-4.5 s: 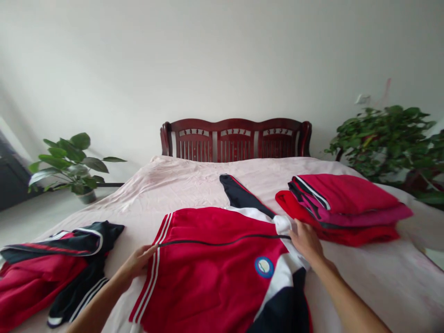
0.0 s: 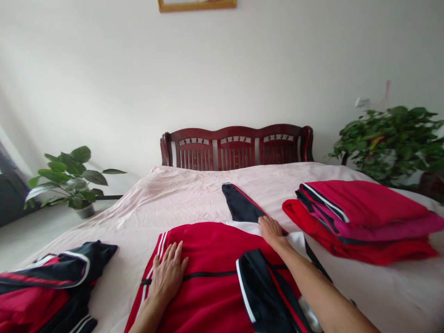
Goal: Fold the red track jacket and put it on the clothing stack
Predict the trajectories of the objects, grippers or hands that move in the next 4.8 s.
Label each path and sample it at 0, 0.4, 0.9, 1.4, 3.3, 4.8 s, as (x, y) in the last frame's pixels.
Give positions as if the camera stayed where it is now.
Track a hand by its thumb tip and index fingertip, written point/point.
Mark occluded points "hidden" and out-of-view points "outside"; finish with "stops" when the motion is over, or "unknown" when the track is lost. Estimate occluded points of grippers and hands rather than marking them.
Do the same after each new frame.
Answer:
red track jacket with navy sleeves: (219, 273) (220, 274) (225, 298) (225, 314) (223, 310) (226, 320)
left hand: (184, 258)/(181, 242) (185, 258)/(184, 243) (182, 301)/(187, 277) outside outside/(203, 322) (156, 330)/(161, 300)
right hand: (263, 222)/(261, 220) (262, 223)/(259, 220) (289, 312)/(271, 296) outside outside outside

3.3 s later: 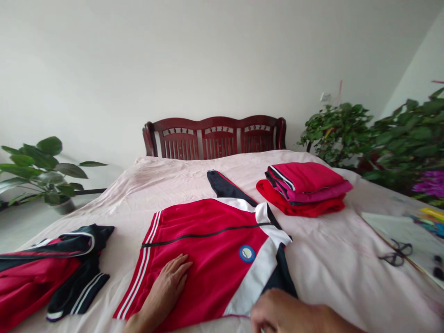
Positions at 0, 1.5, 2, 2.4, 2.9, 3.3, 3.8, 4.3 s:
red track jacket with navy sleeves: (207, 252) (209, 257) (210, 251) (203, 245) (203, 243) (211, 243) (212, 246) (206, 256)
left hand: (184, 273)/(193, 264) (159, 273)/(160, 256) (154, 269)/(156, 255) unknown
right hand: (261, 322)/(260, 323) (263, 294)/(257, 299) unknown

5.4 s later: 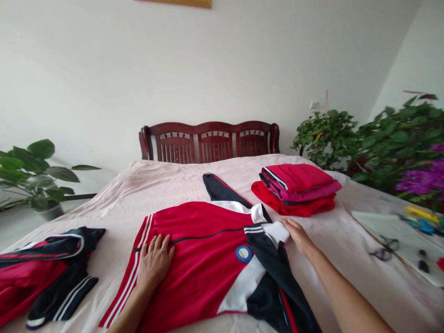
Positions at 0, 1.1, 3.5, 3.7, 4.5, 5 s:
red track jacket with navy sleeves: (203, 257) (201, 255) (204, 245) (204, 243) (200, 237) (199, 239)
left hand: (172, 247)/(168, 235) (169, 275)/(171, 255) (194, 223)/(195, 212) (177, 221)/(177, 213) (164, 218)/(164, 221) (160, 215)/(162, 216)
right hand: (282, 221)/(278, 224) (269, 238)/(265, 228) (238, 274)/(225, 251) (235, 235)/(229, 232) (236, 201)/(236, 201) (235, 200)/(235, 201)

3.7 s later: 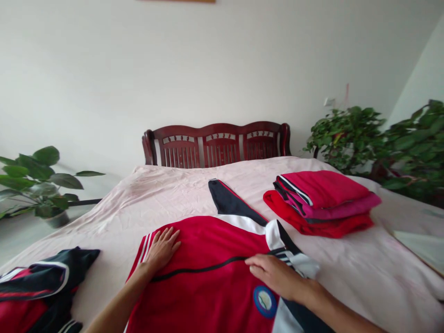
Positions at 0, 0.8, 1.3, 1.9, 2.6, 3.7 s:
red track jacket with navy sleeves: (212, 273) (207, 260) (206, 263) (203, 265) (213, 266) (208, 290)
left hand: (180, 241)/(180, 230) (165, 237)/(166, 240) (161, 233)/(164, 233) (161, 226)/(161, 232) (178, 251)/(179, 239) (223, 320)/(234, 291)
right hand: (251, 268)/(242, 260) (248, 215)/(247, 215) (246, 214)/(246, 214) (246, 213)/(247, 216) (245, 215)/(245, 210) (313, 326)/(305, 306)

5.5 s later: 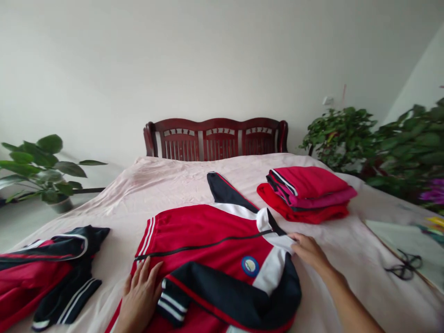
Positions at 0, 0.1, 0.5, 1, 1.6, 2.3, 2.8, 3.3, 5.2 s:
red track jacket with navy sleeves: (212, 259) (211, 259) (212, 258) (205, 259) (207, 268) (208, 267) (211, 253) (211, 246) (210, 246)
left hand: (158, 282)/(160, 265) (157, 284)/(160, 265) (159, 283)/(162, 264) (173, 289)/(174, 278) outside/(167, 313) outside/(133, 322) (127, 291)/(130, 287) (146, 254)/(144, 261) (184, 270)/(184, 244)

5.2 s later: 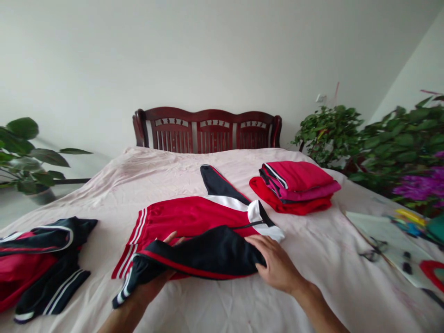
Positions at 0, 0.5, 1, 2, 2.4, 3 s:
left hand: (176, 258)/(176, 235) (137, 258)/(149, 246) (136, 271)/(145, 252) (131, 214)/(134, 201) (131, 245)/(129, 234) (130, 249)/(127, 239)
right hand: (261, 262)/(244, 240) (272, 256)/(255, 243) (278, 270)/(257, 247) (262, 256)/(248, 234) (280, 258)/(262, 233) (283, 251)/(277, 235)

